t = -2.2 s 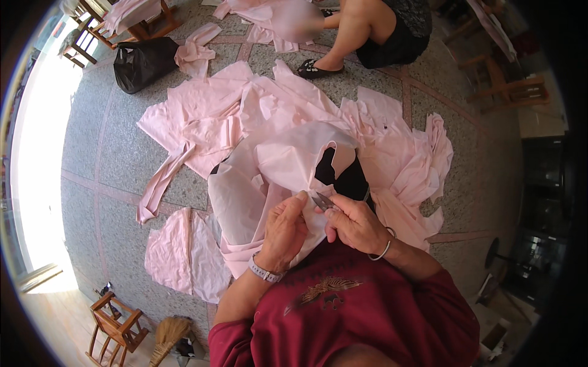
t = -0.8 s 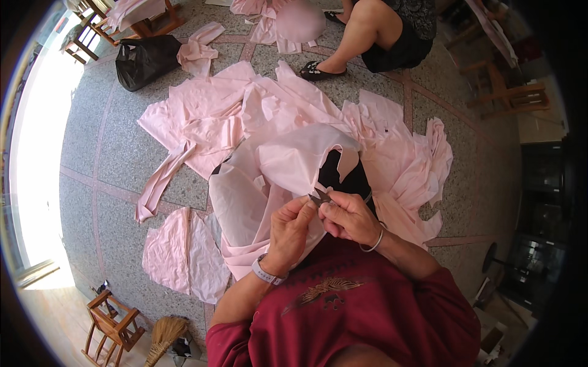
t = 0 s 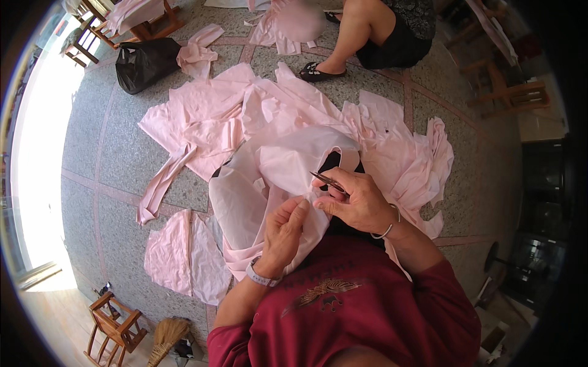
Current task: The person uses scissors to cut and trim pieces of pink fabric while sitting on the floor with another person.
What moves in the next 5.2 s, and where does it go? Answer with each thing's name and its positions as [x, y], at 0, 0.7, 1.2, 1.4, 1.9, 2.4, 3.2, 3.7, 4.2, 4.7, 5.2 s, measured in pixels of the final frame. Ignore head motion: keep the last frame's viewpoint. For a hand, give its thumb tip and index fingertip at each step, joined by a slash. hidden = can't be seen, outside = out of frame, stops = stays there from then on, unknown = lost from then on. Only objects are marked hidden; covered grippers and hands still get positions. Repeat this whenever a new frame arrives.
small thread snips: [329, 183] [314, 169] [330, 176] [359, 162] [302, 174] [315, 186] [333, 151] [293, 177] [318, 113] [306, 195] [298, 193]
pink garment piece with white lining: [273, 185] [268, 181] [268, 187] [270, 184] [268, 180] [268, 179] [278, 182] [275, 185] [275, 187] [270, 175] [274, 170]
left hand: [305, 202]/[316, 200] [306, 202]/[315, 204] [316, 206]/[316, 205] [281, 195]/[285, 199] [302, 205]/[302, 199] [304, 209]/[306, 210] [271, 191]/[279, 192] [321, 217]/[318, 208] [278, 222]/[273, 199] [265, 208]/[260, 184] [266, 206]/[259, 184]
right hand: [317, 203]/[321, 186] [307, 187]/[311, 188] [325, 190]/[330, 191] [351, 172]/[356, 177] [304, 185]/[297, 182] [311, 203]/[312, 203] [325, 170]/[320, 174] [291, 180]/[283, 177] [302, 128]/[294, 132] [292, 206]/[299, 193] [292, 199]/[299, 192]

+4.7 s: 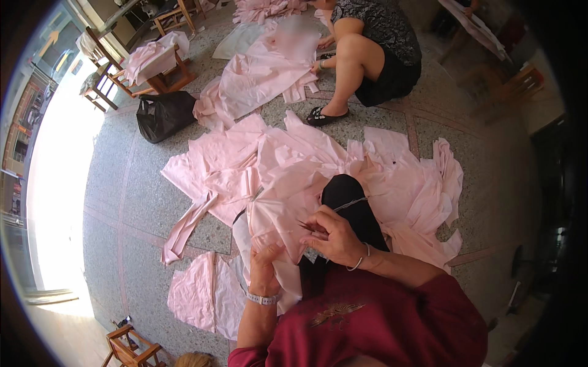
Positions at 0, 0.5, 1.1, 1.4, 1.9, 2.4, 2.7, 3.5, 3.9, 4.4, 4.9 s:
small thread snips: [315, 230] [309, 230] [327, 226] [326, 228] [327, 224] [332, 174] [358, 203] [325, 223] [318, 282] [329, 260] [315, 250]
pink garment piece with white lining: [283, 216] [286, 212] [287, 217] [287, 223] [290, 221] [286, 231] [294, 257] [281, 235] [280, 233] [283, 238] [281, 240]
left hand: [280, 244]/[275, 224] [281, 242]/[275, 224] [270, 234]/[248, 218] [267, 234]/[268, 222] [261, 230]/[262, 222] [240, 212]/[243, 213] [239, 264]/[246, 264] [311, 251]/[307, 243] [294, 242]/[303, 246] [295, 246]/[302, 248] [293, 248]/[303, 251]
right hand: [303, 241]/[308, 229] [304, 235]/[309, 228] [317, 229]/[322, 221] [317, 233]/[322, 226] [320, 230]/[322, 224] [324, 190]/[322, 190] [347, 221]/[346, 216] [318, 231]/[318, 223] [324, 265]/[318, 261] [325, 268]/[318, 263] [319, 257]/[313, 257]

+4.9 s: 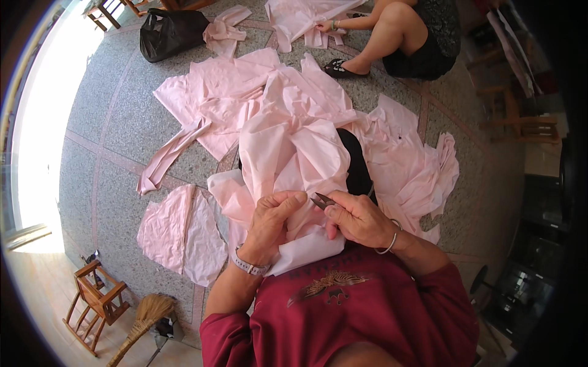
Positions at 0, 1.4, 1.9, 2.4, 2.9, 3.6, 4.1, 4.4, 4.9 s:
small thread snips: [325, 202] [324, 200] [320, 196] [336, 192] [335, 190] [430, 147] [297, 191] [316, 172] [288, 211]
left hand: [299, 194]/[309, 200] [296, 195]/[309, 199] [301, 195]/[312, 199] [306, 196]/[308, 204] [315, 203]/[312, 203] [298, 204]/[296, 207] [301, 206]/[300, 203] [297, 203]/[297, 201] [303, 208]/[298, 198]
right hand: [329, 211]/[319, 209] [324, 211]/[316, 205] [320, 205]/[322, 211] [341, 194]/[337, 210] [340, 192]/[336, 209] [428, 156]/[416, 159] [311, 187]/[298, 182] [322, 183]/[320, 174] [283, 222]/[279, 211]

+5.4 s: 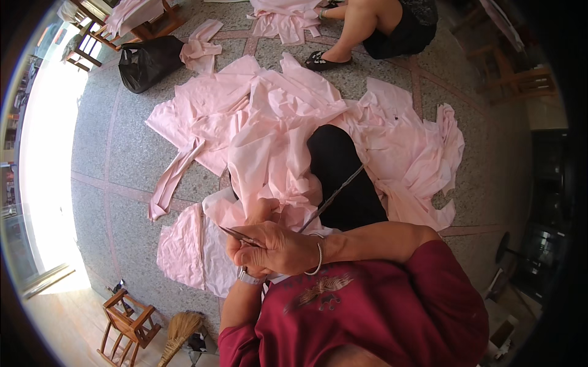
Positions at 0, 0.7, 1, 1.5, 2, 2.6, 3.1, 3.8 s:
small thread snips: [243, 238] [305, 176] [318, 156] [353, 161] [386, 158] [350, 157] [345, 162] [286, 173]
pink garment piece with white lining: [273, 183] [272, 201] [265, 204] [252, 200] [286, 181] [268, 187] [271, 172] [266, 173]
left hand: [282, 208]/[278, 204] [249, 218]/[248, 213] [217, 219]/[218, 214] [177, 171]/[169, 168] [236, 199]/[233, 197] [206, 203]/[195, 188] [323, 202]/[314, 193] [323, 215]/[326, 208]
right hand: [233, 269]/[241, 268] [298, 189]/[291, 172] [305, 168]/[307, 165] [344, 187]/[346, 182] [374, 174]/[377, 171] [340, 183]/[337, 173] [336, 178]/[328, 166] [296, 178]/[287, 169]

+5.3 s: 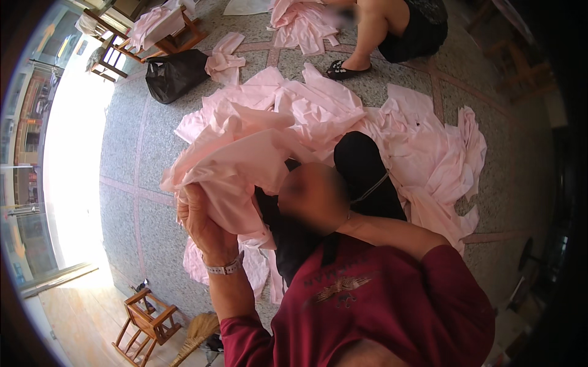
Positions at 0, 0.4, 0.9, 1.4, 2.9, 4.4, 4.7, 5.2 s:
small thread snips: hidden [295, 172] [388, 93] [393, 153] [401, 166] [373, 191] [373, 189] [374, 194]
pink garment piece with white lining: [234, 165] [229, 165] [233, 189] [305, 184] [324, 171] [316, 175] stops
left hand: [185, 189]/[196, 165] [180, 191]/[192, 167] [175, 212]/[187, 204] [269, 248]/[281, 260] [364, 192]/[368, 193] [356, 189]/[365, 193] [363, 192]/[369, 191] [364, 196]/[366, 192]
right hand: [286, 198]/[294, 185] [282, 182]/[290, 173] [363, 94]/[362, 103] [382, 164]/[388, 161] [390, 171]/[387, 166] [376, 196]/[375, 208] [376, 192]/[375, 206] [374, 201]/[371, 212]

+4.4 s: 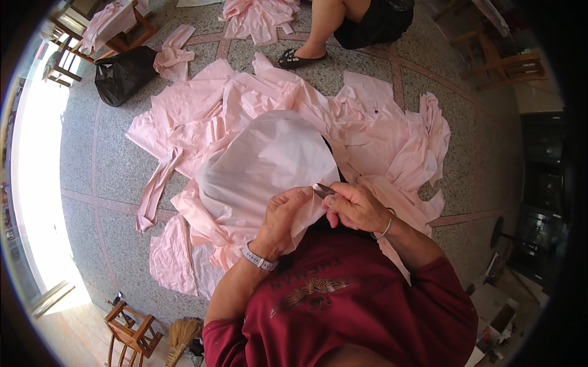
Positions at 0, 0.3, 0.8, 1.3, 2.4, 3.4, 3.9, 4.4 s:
small thread snips: [325, 192] [325, 190] [326, 197] [358, 162] [356, 154] [312, 199] stops
left hand: [307, 191]/[316, 194] [313, 194]/[321, 193] [316, 197]/[318, 192] [311, 195]/[315, 195] [305, 202]/[304, 205] [289, 198]/[300, 200] [291, 199]/[301, 200] [295, 203]/[302, 203]
right hand: [329, 198]/[329, 210] [328, 194]/[329, 208] [326, 205]/[325, 215] [349, 173]/[348, 179] [345, 166]/[349, 168] [317, 205]/[317, 211] [317, 204]/[318, 213] [313, 204]/[314, 215]

